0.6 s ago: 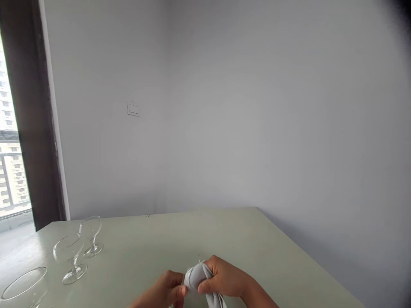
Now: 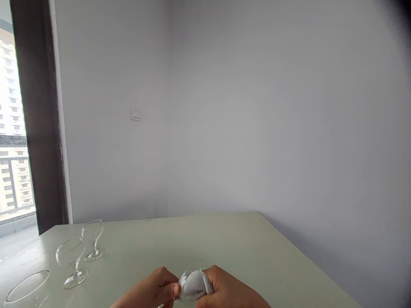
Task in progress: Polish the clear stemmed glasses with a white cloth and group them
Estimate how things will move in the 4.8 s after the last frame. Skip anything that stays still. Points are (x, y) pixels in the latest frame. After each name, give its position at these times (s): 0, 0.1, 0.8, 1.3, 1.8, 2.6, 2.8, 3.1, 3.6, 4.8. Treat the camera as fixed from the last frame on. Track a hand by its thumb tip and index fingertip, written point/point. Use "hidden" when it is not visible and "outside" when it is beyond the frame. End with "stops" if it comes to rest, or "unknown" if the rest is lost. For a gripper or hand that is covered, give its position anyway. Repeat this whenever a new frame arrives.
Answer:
white cloth: (195, 286) (204, 278) (212, 282) (192, 296) (221, 232) (212, 245) (213, 242) (211, 240) (204, 248) (200, 264)
small clear stemmed glass: (187, 287) (190, 265) (196, 257) (184, 293) (180, 264) (207, 261) (210, 254) (208, 253) (200, 250) hidden
left hand: (184, 280)/outside (182, 270)/(184, 272) (185, 266)/(192, 248) (181, 292)/outside (172, 267)/(183, 266) (207, 269)/(195, 243) (211, 256)/(200, 238) (207, 253)/(199, 236) (205, 242)/(208, 240) unknown
right hand: (203, 304)/(202, 293) (198, 276)/(197, 271) (199, 267)/(196, 265) outside (229, 249)/(209, 230) (217, 231)/(217, 244) (223, 234)/(212, 239) (219, 236)/(214, 225) (204, 251)/(200, 242) (201, 291)/(198, 280)

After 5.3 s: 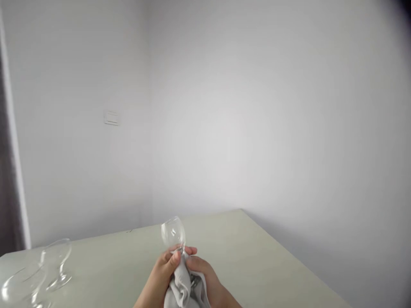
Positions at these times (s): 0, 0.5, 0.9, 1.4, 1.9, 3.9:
white cloth: (185, 287) (181, 274) (178, 265) (201, 253) (191, 261) (200, 298)
small clear stemmed glass: (177, 245) (163, 240) (162, 241) (173, 239) (204, 256) (247, 226)
left hand: (183, 251)/(191, 251) (171, 241)/(175, 241) (170, 240)/(177, 250) (181, 245)/(177, 246) (199, 268)/(211, 281) (191, 283)/(197, 283)

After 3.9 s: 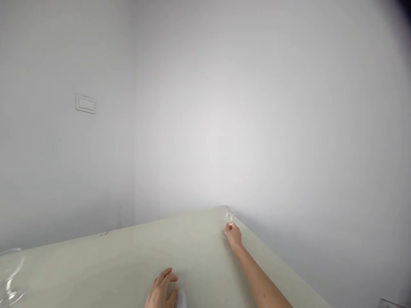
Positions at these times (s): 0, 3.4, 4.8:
white cloth: (180, 299) (183, 267) outside
small clear stemmed glass: (229, 222) (221, 224) (221, 224)
clear tulip stemmed glass: (10, 275) (146, 270) outside
left hand: (171, 285)/(177, 283) (162, 276)/(151, 253) outside
right hand: (226, 224)/(227, 223) (186, 252)/(180, 264) outside

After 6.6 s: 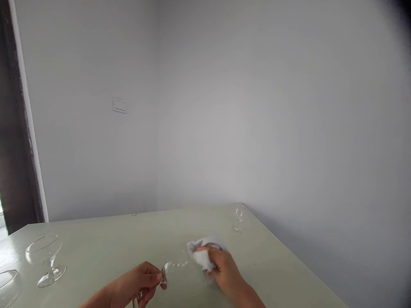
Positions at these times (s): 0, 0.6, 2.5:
white cloth: (205, 256) (198, 267) (198, 250)
clear tulip stemmed glass: (168, 275) (201, 285) (194, 255)
left hand: (165, 272)/(164, 292) (189, 288)/(186, 291) (186, 262)/(188, 270)
right hand: (210, 260)/(203, 248) (207, 247)/(198, 266) (211, 246)/(199, 248)

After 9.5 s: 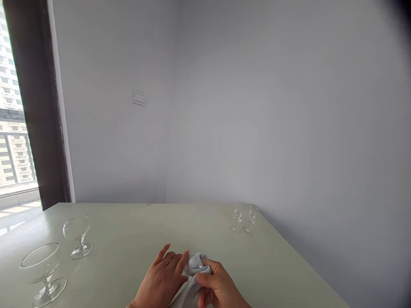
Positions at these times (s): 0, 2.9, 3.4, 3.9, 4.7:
white cloth: (193, 277) (232, 245) (208, 262) (204, 243) (199, 257)
clear tulip stemmed glass: (187, 267) hidden (211, 285) (200, 246) (199, 245)
right hand: (193, 275)/(189, 268) (231, 268)/(218, 255) (209, 249)/(211, 270) (215, 233)/(205, 237) (208, 244)/(197, 249)

